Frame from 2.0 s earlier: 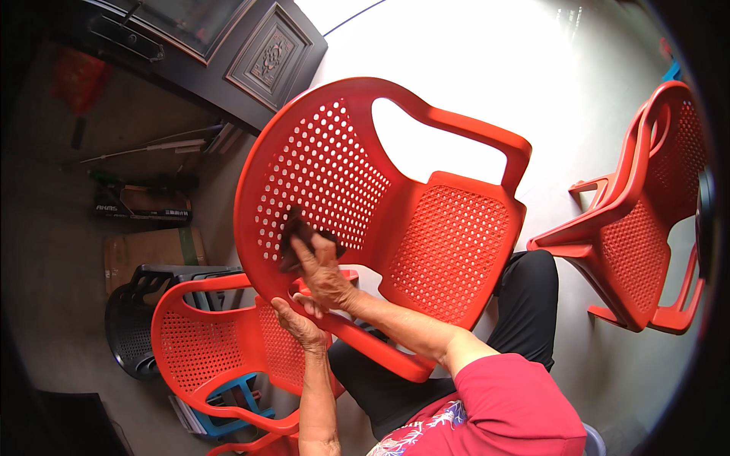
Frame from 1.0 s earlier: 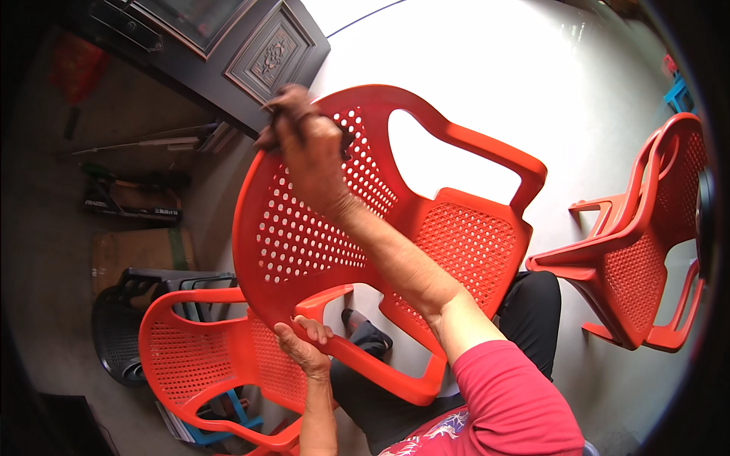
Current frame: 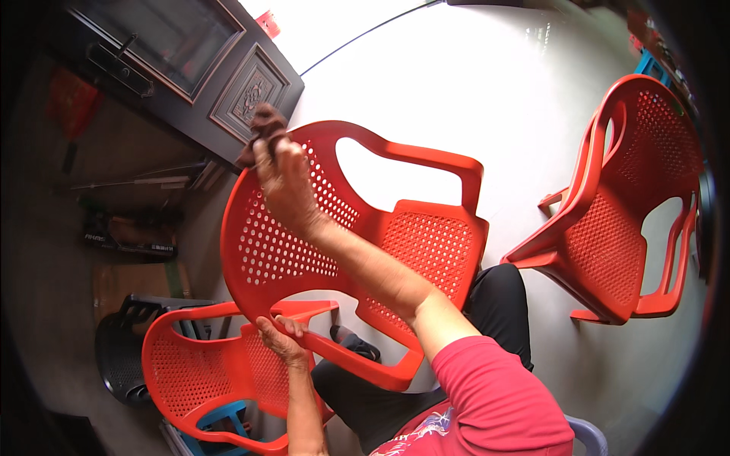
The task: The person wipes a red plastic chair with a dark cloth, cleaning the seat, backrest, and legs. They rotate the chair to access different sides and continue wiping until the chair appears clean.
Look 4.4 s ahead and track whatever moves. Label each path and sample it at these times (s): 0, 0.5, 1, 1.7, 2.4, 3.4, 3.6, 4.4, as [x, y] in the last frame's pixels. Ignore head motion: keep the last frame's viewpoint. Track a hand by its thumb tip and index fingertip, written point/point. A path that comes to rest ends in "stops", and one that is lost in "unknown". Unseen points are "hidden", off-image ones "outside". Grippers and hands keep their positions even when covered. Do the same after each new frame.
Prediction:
red plastic armchair: [359, 245] [358, 251] [363, 250] [377, 251] [358, 252] [362, 244] [354, 248] [353, 244]
dark brown cloth: [263, 132] [424, 165] [481, 228] [466, 214] [425, 309] [459, 218] [467, 229] [441, 203]
left hand: [255, 321]/[280, 323] [254, 322]/[275, 319] [249, 317]/[276, 321] [308, 304]/[285, 291] [377, 369]/[373, 336] [358, 365]/[362, 343] [353, 368]/[356, 348] [367, 353]/[368, 340]
right hand: [272, 170]/[263, 139] [434, 170]/[433, 142] [477, 219]/[472, 218] [458, 219]/[472, 214] [409, 338]/[422, 309] [462, 221]/[459, 217] [473, 233]/[472, 229] [426, 229]/[443, 207]

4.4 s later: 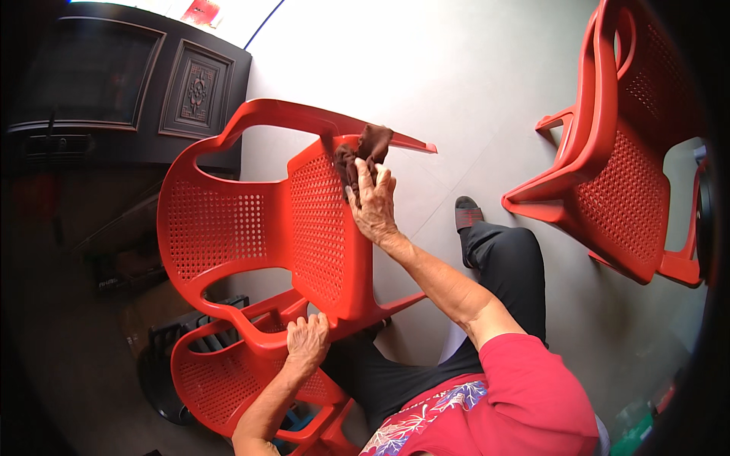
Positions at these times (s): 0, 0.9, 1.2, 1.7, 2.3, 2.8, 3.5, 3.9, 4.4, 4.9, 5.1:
red plastic armchair: [285, 222] [297, 224] [297, 223] [285, 209] [288, 205] [280, 227] [282, 209] [250, 216] [204, 196] [254, 186] [271, 236]
dark brown cloth: [360, 155] [449, 251] [380, 285] [381, 266] [407, 147] [359, 143] [400, 149] [412, 160] [396, 164] [438, 215] [424, 206]
left hand: [322, 335]/[319, 322] [333, 303]/[328, 296] [339, 303]/[334, 297] [348, 294]/[346, 293] [351, 308]/[339, 305] [352, 314]/[343, 311] [336, 308]/[328, 292] [81, 255]/[148, 223] [103, 195]/[119, 189] [156, 266]/[155, 257] [219, 330]/[218, 287]
right hand: [350, 191]/[362, 160] [445, 258]/[452, 249] [383, 289]/[387, 269] [361, 267]/[362, 260] [412, 131]/[418, 126] [337, 112]/[358, 107] [385, 139]/[386, 123] [384, 181]/[397, 152] [362, 190]/[379, 148] [411, 238]/[418, 201] [413, 167]/[410, 163]

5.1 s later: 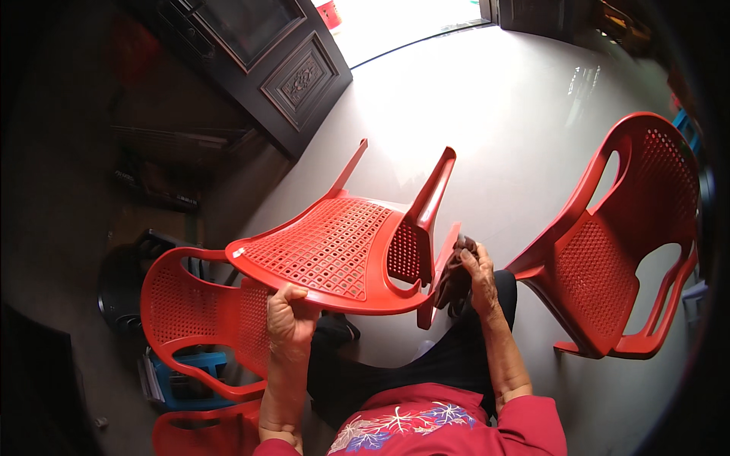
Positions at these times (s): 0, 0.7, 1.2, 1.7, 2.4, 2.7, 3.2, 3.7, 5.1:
red plastic armchair: [371, 249] [349, 273] [350, 275] [346, 276] [348, 274] [344, 281] [343, 280] [337, 285] [355, 279]
dark brown cloth: [456, 274] [367, 255] [377, 267] [355, 262] [299, 293] [321, 271] [311, 341] [284, 297] [367, 321]
left hand: [302, 291]/[303, 258] [311, 334]/[306, 323] [320, 341]/[316, 332] [326, 348]/[316, 338] [331, 346]/[320, 339] [333, 348]/[321, 339] [315, 350]/[318, 341] [338, 350]/[327, 340] [324, 341]/[317, 334]
right hand: [464, 251]/[460, 245] [375, 272]/[378, 263] [378, 295]/[369, 276] [363, 274]/[359, 256] [290, 302]/[292, 298] [329, 275]/[327, 267] [329, 357]/[317, 343] [291, 299]/[286, 294] [378, 325]/[376, 320]

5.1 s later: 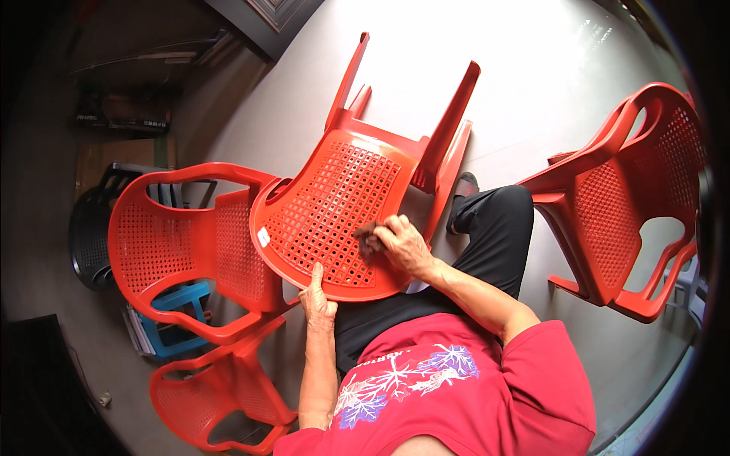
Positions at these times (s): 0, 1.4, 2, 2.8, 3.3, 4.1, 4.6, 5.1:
red plastic armchair: [354, 188] [352, 188] [358, 186] [349, 182] [341, 187] [346, 194] [352, 189] [344, 134]
dark brown cloth: [370, 237] [360, 133] [311, 213] [372, 156] [329, 223] [329, 156] [304, 135] [268, 148]
left hand: [319, 263]/[309, 256] [325, 281]/[310, 271] [323, 281]/[312, 272] [322, 272]/[314, 260] [328, 277]/[322, 262] [340, 290]/[349, 297] [260, 208]/[276, 204] [268, 179]/[276, 166]
right hand: [382, 242]/[380, 236] [349, 130]/[350, 128] [309, 234]/[308, 226] [384, 177]/[379, 156] [341, 223]/[333, 215] [339, 154]/[340, 148] [313, 145]/[312, 140] [272, 162]/[262, 146]

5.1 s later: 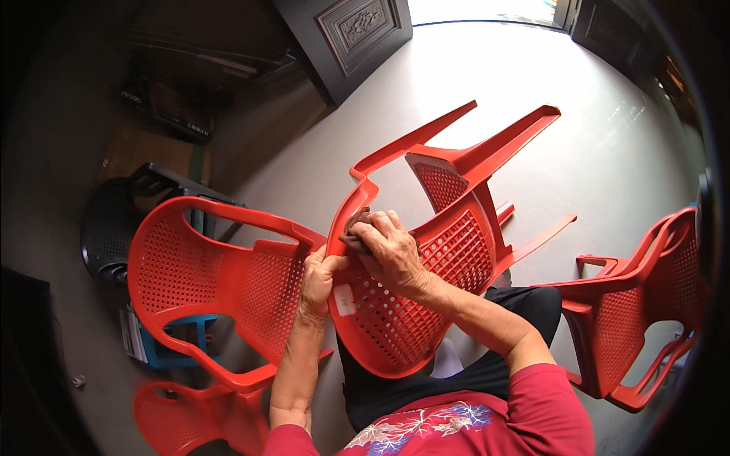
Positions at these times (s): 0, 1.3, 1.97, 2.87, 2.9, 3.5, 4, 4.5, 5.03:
red plastic armchair: [433, 234] [472, 251] [475, 230] [475, 227] [473, 227] [476, 237] [477, 240] [485, 246] [476, 242]
dark brown cloth: [359, 230] [473, 262] [588, 180] [507, 199] [507, 199] [428, 176] [400, 224] [429, 319] [397, 214]
left hand: [346, 257]/[356, 245] [394, 339]/[396, 326] [393, 349]/[391, 335] [416, 331]/[415, 317] [416, 327]/[414, 318] [422, 332]/[421, 324] [422, 332]/[422, 325] [413, 344]/[419, 314] [425, 340]/[422, 317]
right hand: [359, 245]/[354, 227] [478, 272]/[479, 259] [584, 160]/[588, 156] [505, 212]/[509, 201] [503, 211]/[506, 200] [415, 180]/[416, 179] [402, 253]/[389, 245] [419, 356]/[420, 330] [393, 231]/[392, 230]

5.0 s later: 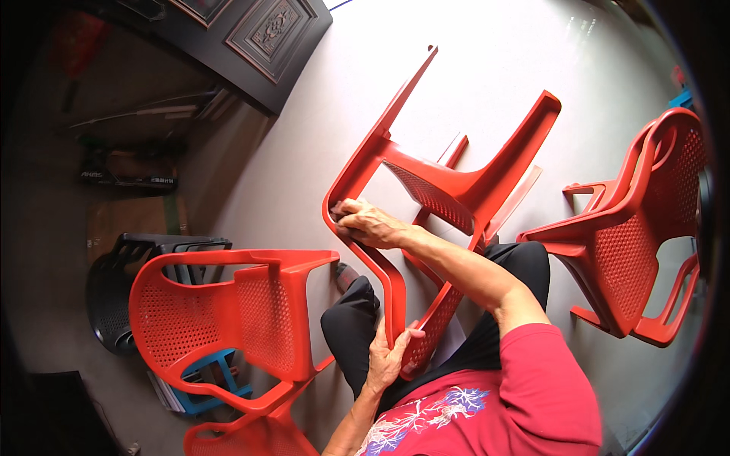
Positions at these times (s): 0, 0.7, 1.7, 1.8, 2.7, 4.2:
red plastic armchair: [433, 217] [439, 217] [441, 219] [442, 215] [436, 226] [443, 231]
dark brown cloth: [342, 214] [417, 166] [471, 175] [456, 192] [322, 206] [435, 313]
left hand: [407, 331]/[399, 309] [404, 326]/[397, 306] [397, 323]/[392, 306] [399, 320]/[395, 303] [411, 323]/[402, 301] [395, 305]/[396, 297]
right hand: [343, 233]/[343, 231] [427, 184]/[427, 172] [474, 200]/[479, 181] [461, 217]/[462, 211] [317, 211]/[320, 202] [437, 320]/[442, 308]

